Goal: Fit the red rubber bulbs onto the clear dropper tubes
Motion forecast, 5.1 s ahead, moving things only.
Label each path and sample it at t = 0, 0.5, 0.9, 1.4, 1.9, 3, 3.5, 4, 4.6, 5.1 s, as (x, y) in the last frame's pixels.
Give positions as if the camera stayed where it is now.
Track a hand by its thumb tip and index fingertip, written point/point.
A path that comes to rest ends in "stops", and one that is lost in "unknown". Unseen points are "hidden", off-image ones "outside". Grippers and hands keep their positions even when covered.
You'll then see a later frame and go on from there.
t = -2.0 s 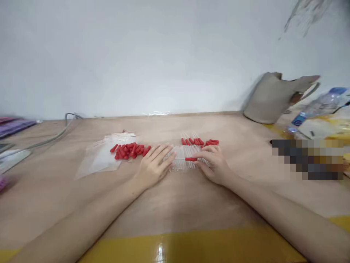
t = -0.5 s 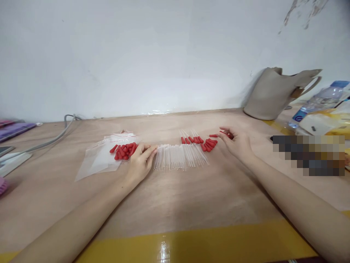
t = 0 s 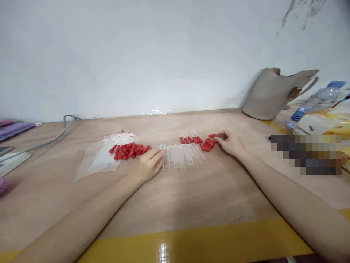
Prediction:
red rubber bulb: (219, 135) (214, 136) (213, 135) (213, 135) (212, 135) (212, 135) hidden hidden hidden hidden
red rubber bulb: hidden hidden hidden (197, 138) (186, 152) (183, 168) (215, 137) (222, 133) (211, 133) (211, 134)
clear dropper tube: hidden hidden hidden (193, 133) (175, 152) (175, 167) (159, 149) (161, 148) hidden hidden
left hand: (161, 157)/(167, 152) (165, 159)/(167, 152) (163, 159)/(166, 153) (164, 159)/(167, 154) (165, 157)/(171, 148) (171, 169)/(174, 167) (154, 153)/(156, 150) (157, 154)/(163, 150) (162, 157)/(164, 151) (161, 159)/(165, 153)
right hand: (216, 137)/(216, 136) (212, 136)/(211, 136) (192, 139)/(197, 142) (191, 139)/(198, 142) (193, 152)/(193, 152) (185, 167)/(182, 164) (210, 139)/(208, 135) (218, 135)/(217, 134) (205, 134)/(206, 136) (195, 131)/(199, 133)

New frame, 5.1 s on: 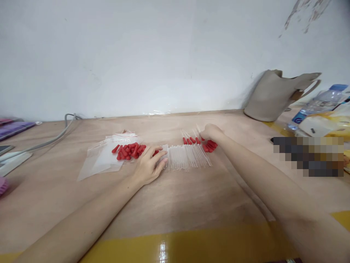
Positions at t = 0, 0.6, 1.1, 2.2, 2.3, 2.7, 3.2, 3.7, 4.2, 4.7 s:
red rubber bulb: (202, 140) (189, 163) (187, 167) (204, 155) (209, 148) (227, 130) (215, 136) stops
clear dropper tube: (199, 132) (180, 162) (180, 166) (168, 158) (171, 154) (167, 144) (172, 151) hidden hidden hidden
red rubber bulb: (193, 140) (193, 140) (193, 140) (193, 140) (193, 140) (193, 140) (193, 140) (193, 140) (197, 143) (201, 147)
clear dropper tube: (189, 134) (189, 134) (189, 134) (189, 134) (189, 134) (189, 134) (189, 134) (189, 134) (188, 135) (189, 144)
left hand: (165, 159)/(168, 153) (176, 165)/(181, 159) (177, 166)/(181, 163) (162, 162)/(167, 160) (161, 158)/(164, 155) (158, 151)/(165, 145) (167, 159)/(175, 152) (175, 172)/(177, 156) (174, 171)/(176, 155) (169, 160)/(173, 146)
right hand: (198, 132)/(202, 134) (190, 164)/(187, 161) (186, 166)/(184, 164) (203, 157)/(200, 155) (209, 148)/(206, 144) (226, 131)/(227, 130) (216, 137)/(217, 137) (206, 138)/(207, 140) (190, 139)/(193, 140) (199, 148)/(195, 139)

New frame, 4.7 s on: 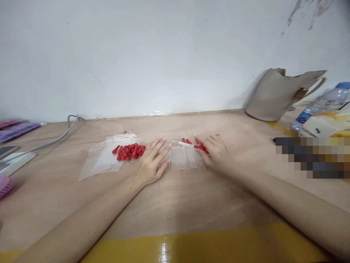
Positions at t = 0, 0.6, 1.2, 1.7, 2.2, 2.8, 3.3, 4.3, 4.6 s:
red rubber bulb: (200, 148) (187, 163) (188, 170) (206, 149) (219, 130) (219, 133) (218, 134) (216, 136) (216, 136)
clear dropper tube: (186, 145) (179, 163) (179, 170) (168, 155) (170, 149) hidden hidden hidden hidden
red rubber bulb: (197, 141) (197, 141) (197, 141) (197, 141) (197, 141) (197, 141) (197, 141) (189, 169) (186, 171)
clear dropper tube: (194, 134) (194, 134) (194, 134) (194, 134) (194, 134) (194, 134) (194, 134) (181, 168) (180, 170)
left hand: (168, 160)/(171, 147) (175, 165)/(179, 161) (173, 172)/(177, 169) (161, 159)/(164, 156) (165, 157)/(174, 150) (176, 171)/(179, 156) (176, 170)/(175, 154) (178, 169)/(181, 164) (177, 170)/(181, 169)
right hand: (198, 148)/(194, 140) (186, 166)/(183, 158) (189, 171)/(187, 168) (205, 154)/(202, 152) (219, 131)/(218, 130) (217, 132)/(216, 133) (195, 141)/(200, 144) (187, 169)/(185, 164) (186, 172)/(184, 168)

